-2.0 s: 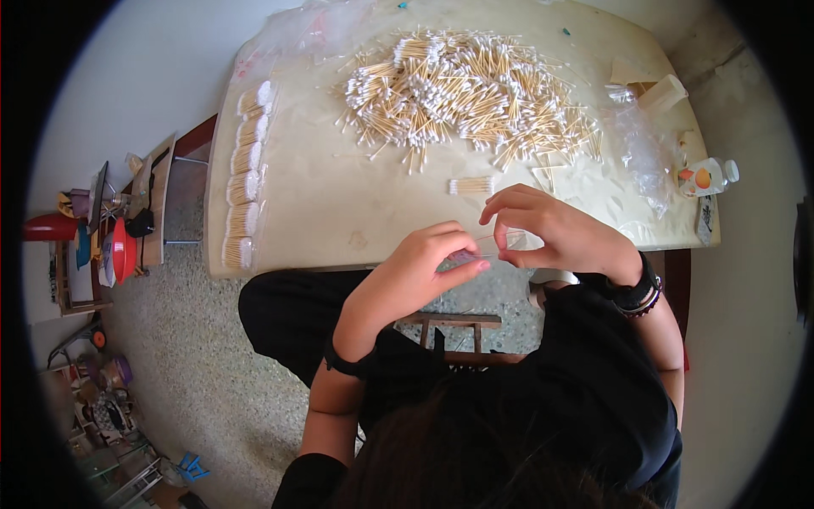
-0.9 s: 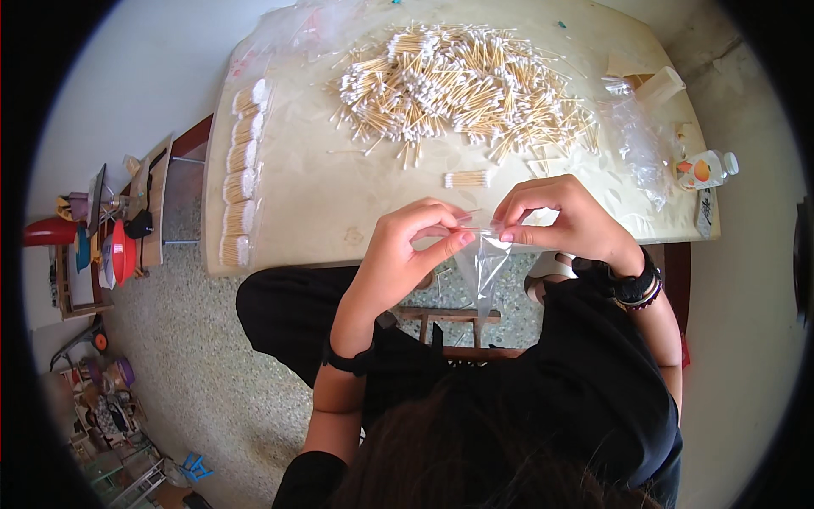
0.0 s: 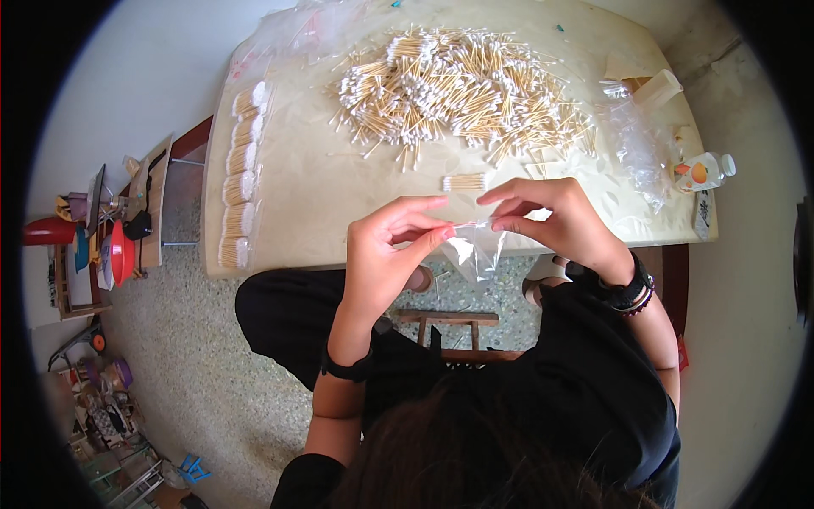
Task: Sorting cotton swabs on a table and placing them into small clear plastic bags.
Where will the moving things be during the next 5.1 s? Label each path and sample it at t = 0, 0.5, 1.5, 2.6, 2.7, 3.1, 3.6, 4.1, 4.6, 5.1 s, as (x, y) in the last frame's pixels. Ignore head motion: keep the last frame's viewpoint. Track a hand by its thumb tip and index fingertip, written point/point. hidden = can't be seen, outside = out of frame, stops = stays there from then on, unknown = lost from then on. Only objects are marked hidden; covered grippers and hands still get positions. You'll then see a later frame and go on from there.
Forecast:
small clear plastic bag: (474, 248) (465, 201) (395, 206) hidden hidden hidden hidden hidden hidden hidden
bunch of cotton swabs: hidden hidden hidden hidden hidden hidden (452, 45) (492, 11) (503, 167) (485, 191)
left hand: (446, 239)/(443, 202) (421, 223)/(432, 208) (361, 212)/(361, 178) (471, 210)/(462, 171) (472, 214)/(462, 174) (479, 225)/(463, 184) (485, 230)/(467, 188) (485, 230)/(468, 188) (476, 197)/(454, 153) (469, 212)/(446, 176)
right hand: (502, 225)/(487, 200) (507, 200)/(499, 192) (493, 195)/(481, 170) (526, 199)/(505, 162) (519, 177)/(498, 143) (459, 95)/(432, 77) (450, 60)/(447, 56) (480, 11)/(475, 18) (502, 175)/(504, 161) (464, 231)/(460, 173)

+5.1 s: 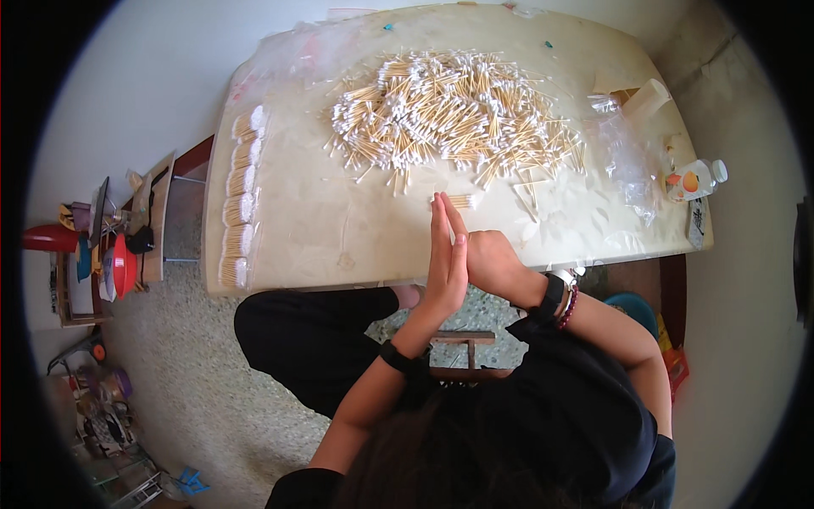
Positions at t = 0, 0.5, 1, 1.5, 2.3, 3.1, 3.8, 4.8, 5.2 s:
bunch of cotton swabs: (475, 213) (458, 238) (449, 230) (461, 228) (458, 229) (458, 219) (462, 230) (464, 223) (466, 220)
left hand: (458, 235)/(435, 200) (445, 236)/(445, 229) (445, 245)/(440, 216) (461, 247)/(452, 210) (456, 270)/(451, 229) (458, 254)/(448, 217) (460, 264)/(451, 223) (463, 249)/(455, 209) (463, 240)/(455, 201)
right hand: (454, 252)/(449, 196) (466, 252)/(461, 188) (461, 274)/(462, 225) (467, 261)/(467, 218) (465, 274)/(465, 228) (464, 265)/(468, 216) (470, 288)/(470, 237) (467, 263)/(475, 214) (471, 259)/(481, 209)

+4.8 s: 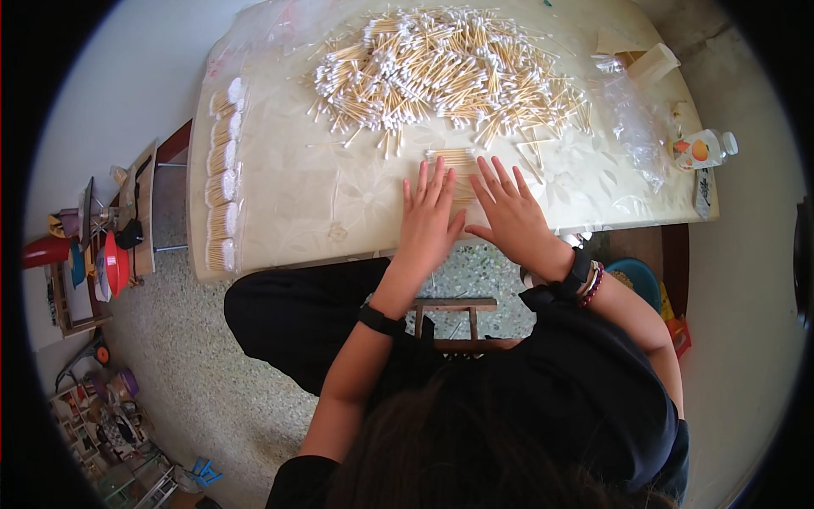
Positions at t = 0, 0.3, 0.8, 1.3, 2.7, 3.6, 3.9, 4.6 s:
bunch of cotton swabs: (463, 185) (465, 182) (463, 179) (460, 178) (456, 186) (449, 179) stops
left hand: (463, 212)/(453, 170) (462, 204)/(452, 162) (463, 201)/(446, 159) (440, 171)/(417, 133) (424, 155)/(419, 130) (441, 187)/(430, 152) stops
right hand: (468, 228)/(474, 175) (471, 223)/(481, 170) (466, 221)/(482, 165) (468, 205)/(489, 151) (473, 159)/(463, 144) (455, 186)/(457, 150) (456, 183)/(456, 145) unknown

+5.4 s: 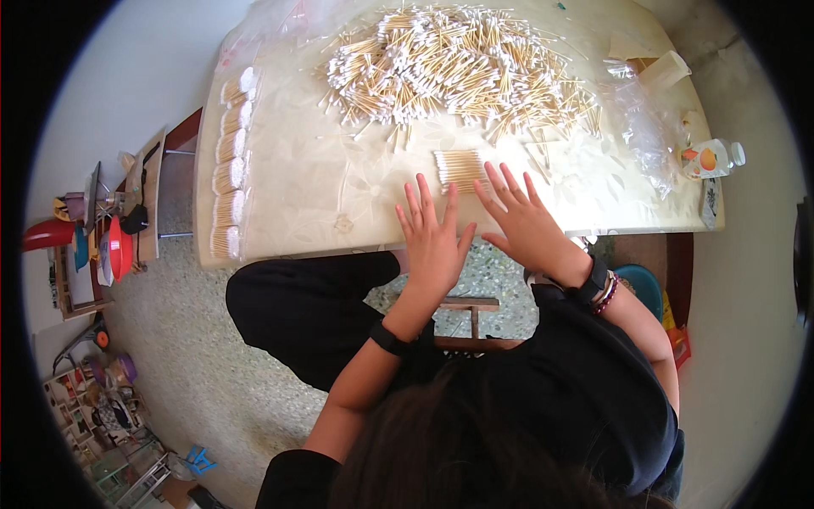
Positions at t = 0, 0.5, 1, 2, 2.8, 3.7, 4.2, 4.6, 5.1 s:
left hand: (472, 224)/(454, 183) (473, 225)/(454, 183) (469, 219)/(431, 178) (475, 218)/(460, 179) (480, 224)/(461, 180) (485, 226)/(460, 183) (482, 215)/(456, 169) (481, 208)/(456, 169) (476, 204)/(448, 168)
right hand: (484, 232)/(479, 181) (476, 231)/(479, 179) (485, 229)/(505, 174) (475, 232)/(483, 176) (477, 230)/(484, 176) (478, 210)/(479, 161) (481, 207)/(477, 165) unknown

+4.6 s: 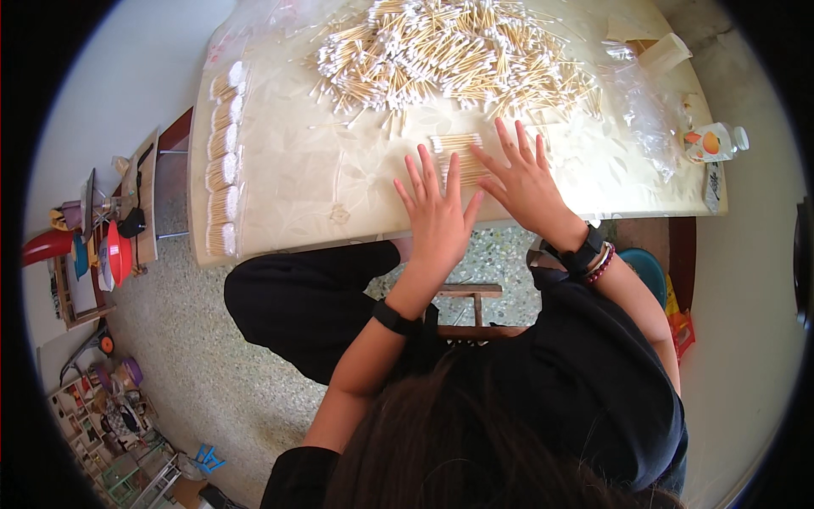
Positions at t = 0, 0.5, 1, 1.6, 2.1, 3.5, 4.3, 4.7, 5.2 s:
bunch of cotton swabs: (467, 168) (467, 171) (467, 171) (463, 177) (463, 174) (466, 182) (464, 207) (466, 203) (470, 203)
left hand: (480, 194)/(453, 155) (474, 189)/(444, 154) (470, 198)/(430, 153) (459, 196)/(454, 159) (457, 193)/(462, 175) (457, 193)/(459, 184) (447, 200)/(440, 196) (454, 197)/(444, 198) (449, 185)/(451, 202)

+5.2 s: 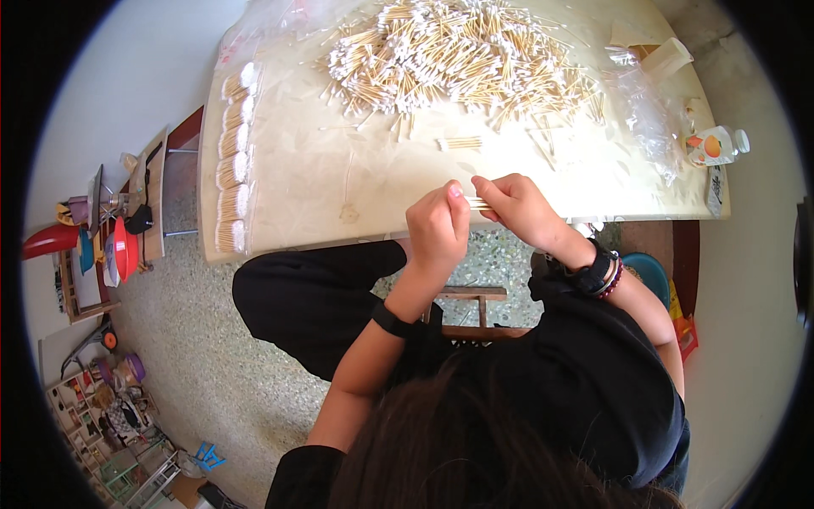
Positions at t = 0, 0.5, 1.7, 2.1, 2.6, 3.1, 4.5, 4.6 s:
left hand: (457, 186)/(458, 202) (460, 199)/(464, 187) (467, 206)/(460, 198) (463, 208)/(456, 201) (469, 212)/(458, 210) (466, 207)/(460, 204) (477, 179)/(490, 167) (495, 200)/(503, 180)
right hand: (472, 182)/(493, 223) (474, 179)/(492, 219) (470, 182)/(489, 222) (468, 188)/(489, 227) (467, 192)/(487, 231) (471, 183)/(488, 221) (465, 216)/(474, 229) (463, 219)/(472, 233)

